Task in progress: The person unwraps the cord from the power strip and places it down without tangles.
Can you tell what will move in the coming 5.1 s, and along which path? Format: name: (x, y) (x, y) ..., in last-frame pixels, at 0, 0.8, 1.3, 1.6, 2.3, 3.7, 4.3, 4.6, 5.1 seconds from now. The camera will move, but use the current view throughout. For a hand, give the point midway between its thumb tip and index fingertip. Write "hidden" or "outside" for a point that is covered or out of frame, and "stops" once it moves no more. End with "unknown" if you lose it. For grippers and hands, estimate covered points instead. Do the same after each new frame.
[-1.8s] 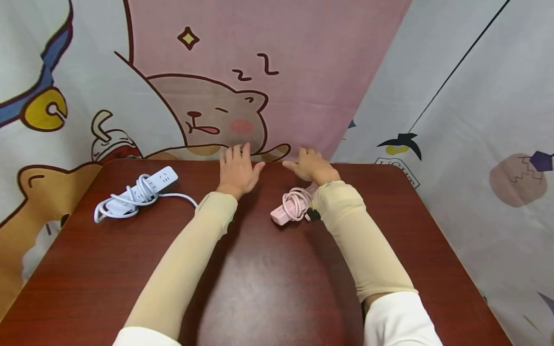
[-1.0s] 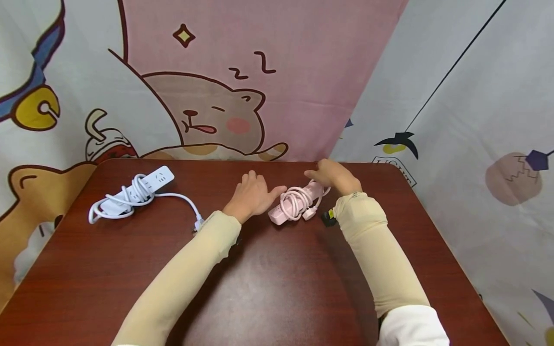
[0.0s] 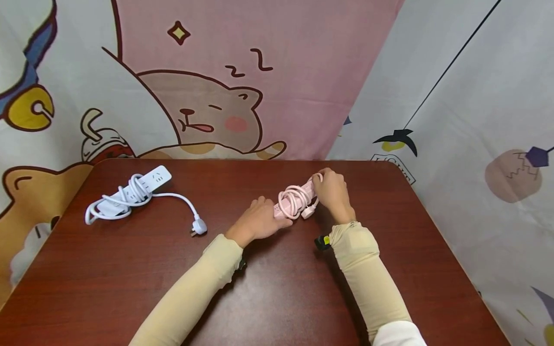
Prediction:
pink power strip with cord: (294, 201) (286, 190) (277, 185) (275, 187) (267, 180) (257, 168) (257, 169) (261, 168) (266, 170)
left hand: (288, 219) (279, 195) (264, 185) (261, 186) (251, 180) (240, 171) (241, 171) (245, 171) (251, 172)
right hand: (324, 174) (316, 168) (311, 167) (315, 168) (317, 171) (306, 198) (297, 198) (269, 192) (254, 188)

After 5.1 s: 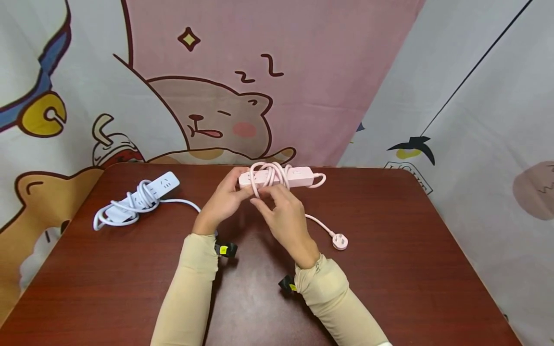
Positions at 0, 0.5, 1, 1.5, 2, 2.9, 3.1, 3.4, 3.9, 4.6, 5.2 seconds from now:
pink power strip with cord: (275, 178) (277, 178) (276, 183) (279, 191) (278, 188) (266, 175) (264, 173) (263, 172) (263, 172) (265, 174) (272, 185)
left hand: (259, 180) (262, 180) (260, 182) (263, 187) (260, 185) (248, 176) (246, 176) (246, 175) (244, 175) (248, 177) (255, 182)
right hand: (262, 197) (266, 197) (293, 177) (323, 169) (337, 171) (323, 187) (320, 192) (318, 195) (318, 202) (323, 189) (341, 171)

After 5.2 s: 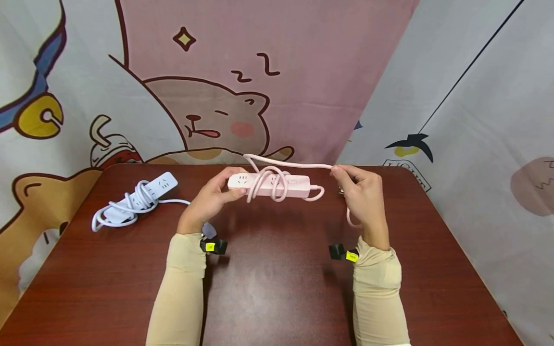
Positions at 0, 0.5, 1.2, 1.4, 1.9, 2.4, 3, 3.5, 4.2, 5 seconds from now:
pink power strip with cord: (269, 185) (269, 190) (257, 174) (255, 170) (256, 168) (262, 173) (266, 173) (266, 173) (259, 172) (267, 185)
left hand: (252, 182) (253, 185) (237, 174) (234, 172) (237, 171) (244, 173) (248, 175) (248, 175) (242, 173) (248, 181)
right hand: (338, 170) (338, 172) (326, 201) (323, 214) (321, 221) (325, 203) (285, 185) (288, 188) (294, 179) (318, 173)

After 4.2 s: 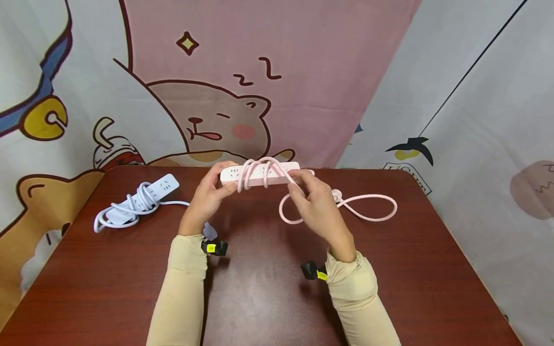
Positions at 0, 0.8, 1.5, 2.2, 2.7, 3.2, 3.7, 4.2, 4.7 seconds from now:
pink power strip with cord: (261, 174) (268, 187) (267, 187) (258, 178) (253, 171) (253, 171) (253, 171) (255, 172) (258, 175)
right hand: (294, 181) (319, 175) (322, 175) (319, 181) (315, 188) (312, 192) (309, 198) (311, 199) (323, 182)

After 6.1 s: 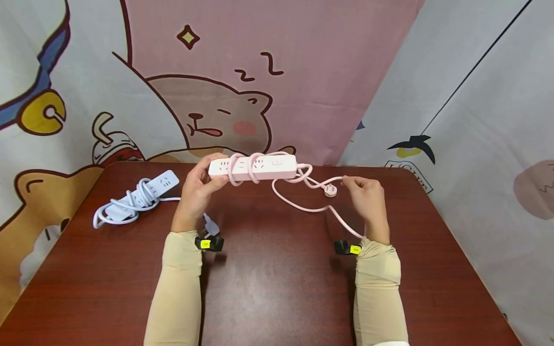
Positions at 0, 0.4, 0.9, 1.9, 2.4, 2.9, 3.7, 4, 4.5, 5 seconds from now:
pink power strip with cord: (253, 167) (248, 161) (245, 159) (251, 162) (249, 162) (247, 163) (254, 168) (256, 173) (260, 180) (258, 181)
right hand: (350, 179) (339, 202) (346, 210) (302, 176) (294, 185) (294, 203) (312, 183) (321, 173) (327, 171) (320, 176)

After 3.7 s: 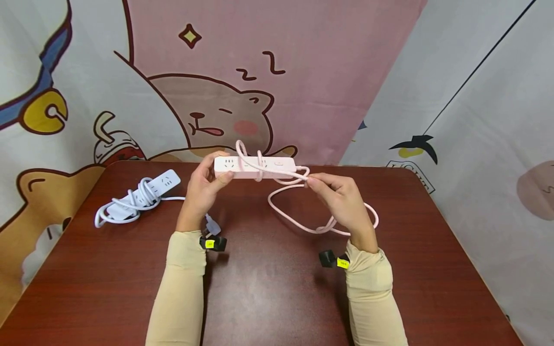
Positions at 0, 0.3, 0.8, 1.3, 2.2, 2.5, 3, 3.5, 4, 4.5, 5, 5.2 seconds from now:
pink power strip with cord: (255, 167) (258, 172) (262, 180) (260, 180) (252, 170) (253, 169) (247, 163) (249, 163) (250, 165) (254, 170) (251, 173) (244, 168)
left hand: (236, 164) (239, 167) (242, 171) (240, 171) (231, 164) (231, 162) (228, 159) (229, 161) (231, 161) (235, 166) (232, 165) (225, 161)
right hand: (313, 183) (323, 172) (329, 171) (321, 176) (302, 205) (300, 215) (297, 228) (300, 229) (312, 204) (329, 173) (336, 169) (340, 171)

